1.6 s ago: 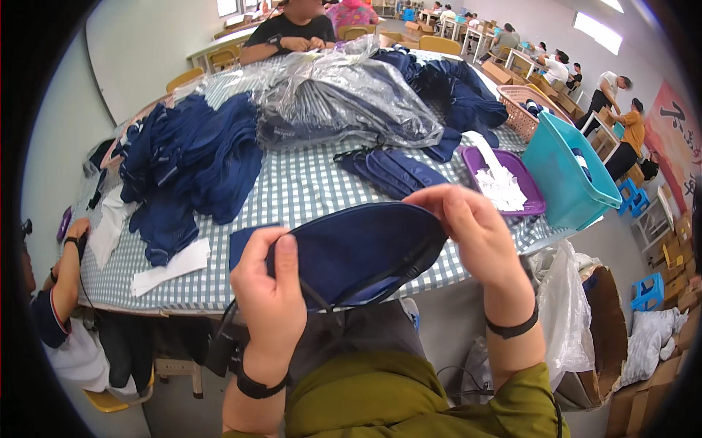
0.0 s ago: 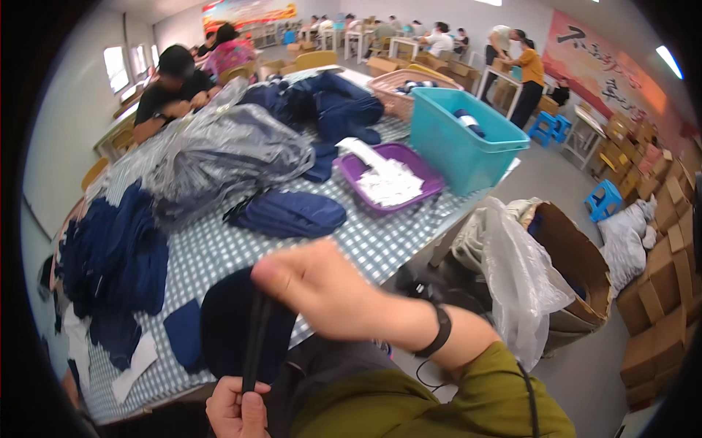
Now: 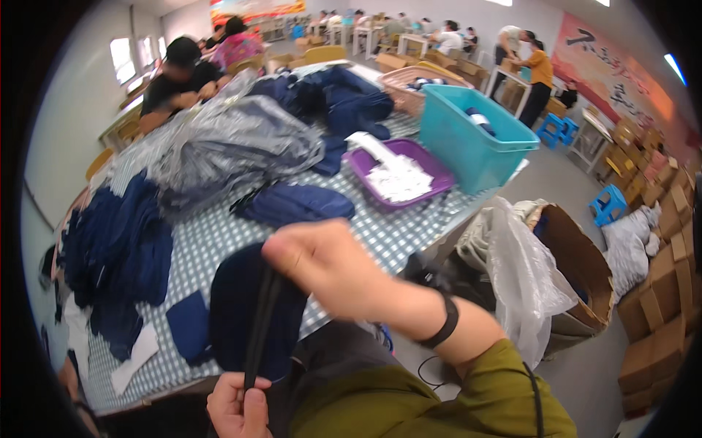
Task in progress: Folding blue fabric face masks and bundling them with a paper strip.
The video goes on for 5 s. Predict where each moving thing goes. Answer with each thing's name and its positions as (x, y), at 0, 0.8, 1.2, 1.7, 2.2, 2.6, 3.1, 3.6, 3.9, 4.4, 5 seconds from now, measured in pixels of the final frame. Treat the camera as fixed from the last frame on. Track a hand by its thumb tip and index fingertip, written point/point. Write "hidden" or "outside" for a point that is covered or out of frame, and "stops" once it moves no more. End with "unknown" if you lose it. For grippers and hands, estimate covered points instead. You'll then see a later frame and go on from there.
navy eye mask with black strap: (258, 312) (263, 305) (265, 298) (262, 295) (260, 295) (256, 297) (247, 298) (254, 294) (257, 295) (257, 294) (249, 291)
left hand: (257, 385)/(259, 379) (261, 373)/(253, 350) (266, 363)/(256, 343) (270, 359)/(255, 342) (264, 357)/(252, 342) (268, 378)/(248, 365) (247, 386)/(237, 383) (251, 307)/(243, 306) (253, 310)/(241, 310) (258, 312)/(247, 310) (246, 312)/(235, 310)
right hand: (262, 249)/(278, 267) (262, 245)/(274, 247) (266, 240)/(276, 242) (293, 361)/(265, 342) (284, 353)/(259, 338) (282, 350)/(257, 338) (278, 350)/(256, 340) (277, 354)/(263, 343) (278, 357)/(264, 344) (276, 359)/(261, 341) (266, 362)/(256, 345)

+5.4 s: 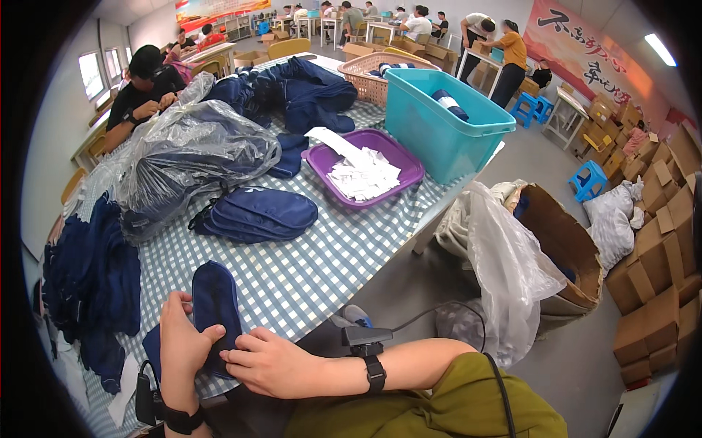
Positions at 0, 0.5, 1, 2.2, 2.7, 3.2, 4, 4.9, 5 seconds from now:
navy eye mask with black strap: (216, 314) (216, 313) (214, 314) (224, 313) (230, 312) (228, 317) (233, 314) stops
folded navy fabric piece: (152, 345) (152, 345) (152, 345) (152, 345) (152, 345) (152, 345) (152, 345) (179, 353) (173, 355)
left hand: (216, 332)/(186, 302) (219, 329)/(210, 322) (217, 329)/(207, 328) (225, 322)/(215, 333) (228, 328)/(219, 338) (213, 313)/(190, 290) (221, 323)/(190, 290) (166, 353)/(149, 338) (164, 354)/(149, 343)
right hand: (246, 381)/(233, 366) (245, 380)/(231, 365) (246, 381)/(233, 366) (264, 325)/(254, 324) (267, 368)/(248, 355) (265, 370)/(247, 353) (276, 307)/(273, 311) (238, 329)/(235, 327) (233, 333)/(221, 316)

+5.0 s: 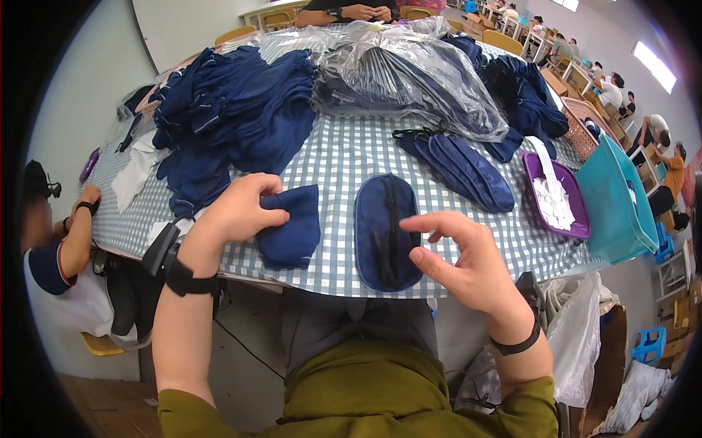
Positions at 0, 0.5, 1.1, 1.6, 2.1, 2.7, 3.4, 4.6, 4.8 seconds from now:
folded navy fabric piece: (290, 227) (327, 188) (378, 247) (376, 271) (368, 287) (366, 294) (374, 245) (392, 217) (391, 223)
left hand: (284, 221)/(274, 201) (313, 185)/(304, 161) (369, 282)/(350, 208) (373, 300)/(338, 268) (362, 310)/(342, 297) (364, 300)/(336, 284) (363, 233)/(341, 200) (387, 187)/(375, 179) (382, 194)/(370, 186)
right hand: (414, 254)/(409, 232) (349, 260)/(348, 197) (387, 278)/(379, 233) (379, 286)/(350, 259) (387, 268)/(356, 257) (371, 310)/(351, 268) (375, 276)/(361, 251) (396, 236)/(397, 232) (396, 242)/(405, 239)

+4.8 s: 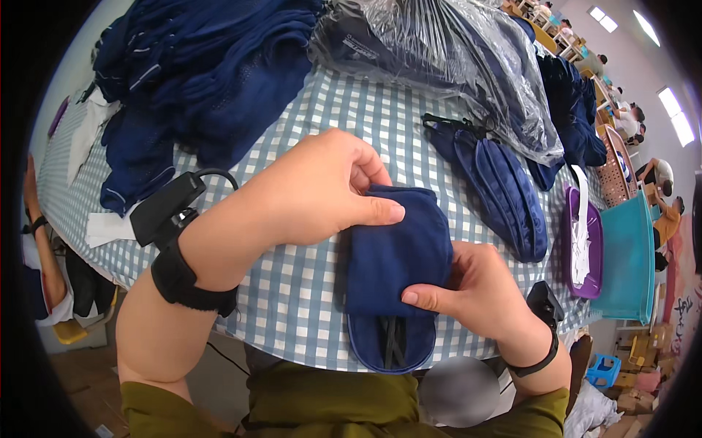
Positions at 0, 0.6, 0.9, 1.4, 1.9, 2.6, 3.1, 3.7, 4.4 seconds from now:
left hand: (396, 220)/(376, 195) (393, 227)/(373, 200) (390, 230)/(370, 203) (389, 246)/(365, 217) (389, 250)/(370, 221) (392, 232)/(379, 204) (397, 239)/(383, 213) (387, 240)/(383, 214) (384, 234)/(376, 212)
right hand: (403, 293)/(412, 280) (442, 288)/(463, 258) (420, 301)/(421, 271) (404, 308)/(399, 288) (414, 247)/(421, 211) (428, 247)/(433, 226) (439, 235)/(420, 237) (423, 258)/(423, 219) (416, 266)/(422, 216)

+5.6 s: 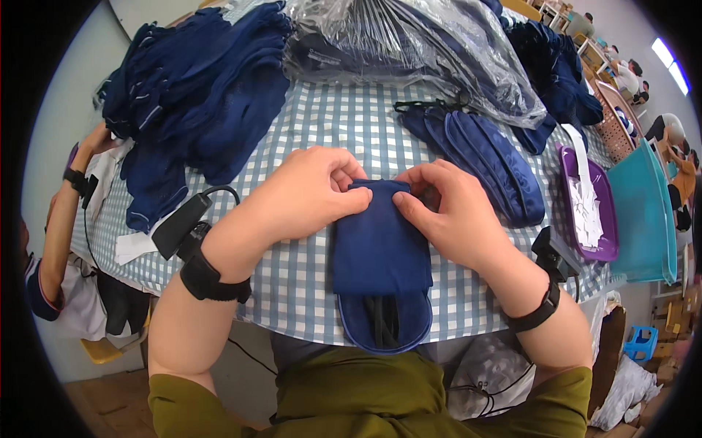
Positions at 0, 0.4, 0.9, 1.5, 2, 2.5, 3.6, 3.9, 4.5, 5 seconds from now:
navy eye mask with black strap: (384, 318) (377, 323) (385, 308) (374, 320) (377, 325) (378, 328) (375, 329) stops
folded navy fabric piece: (382, 241) (376, 243) (380, 239) (374, 257) (374, 253) (375, 271) (365, 270) (369, 270) (389, 291) (371, 286)
left hand: (365, 197)/(357, 187) (367, 202)/(362, 194) (358, 203)/(357, 171) (367, 220)/(366, 200) (360, 214)/(355, 199) (357, 236)/(351, 228) (362, 234)/(352, 213) (361, 233)/(359, 215) (370, 257)/(370, 240) (351, 252)/(351, 233)
right hand: (399, 202)/(405, 189) (397, 212)/(401, 187) (390, 211)/(374, 189) (388, 232)/(382, 209) (390, 222)/(394, 203) (391, 244)/(391, 228) (400, 263)/(382, 236) (400, 248)/(396, 235) (399, 257)/(403, 234) (398, 257)/(407, 237)

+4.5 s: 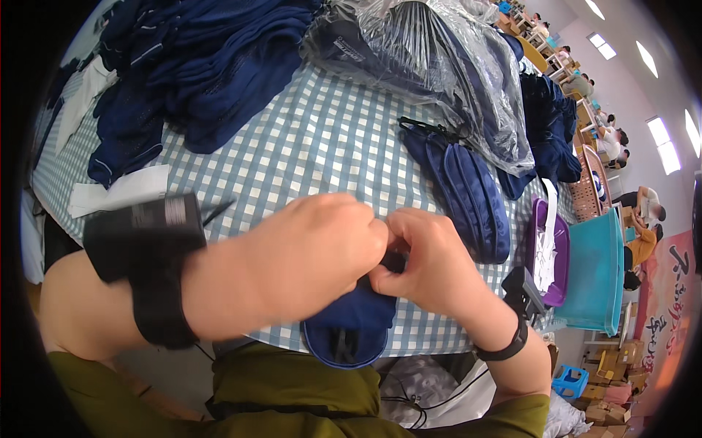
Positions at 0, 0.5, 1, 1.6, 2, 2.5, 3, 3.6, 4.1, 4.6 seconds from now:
navy eye mask with black strap: (346, 341) (342, 342) (364, 306) (348, 342) stops
folded navy fabric piece: (360, 303) (342, 295) (370, 325) (345, 316) (335, 312) (338, 316) (357, 323) (349, 331) (322, 321) (324, 329)
left hand: (347, 266)/(351, 250) (329, 258)/(330, 237) (336, 288)/(337, 287) (333, 276)/(338, 261) (332, 282)/(326, 255) (327, 278)/(322, 257) (333, 301)/(335, 291) (337, 300)/(332, 278) (328, 300)/(317, 281) (325, 308)/(323, 287)
right hand: (373, 271)/(382, 250) (372, 270)/(385, 253) (375, 299)/(374, 280) (365, 292)/(375, 292) (361, 291)/(374, 295) (371, 288)/(380, 286) (371, 303)/(369, 280) (369, 313)/(364, 304) (370, 318)/(369, 306) (368, 319)/(375, 294)

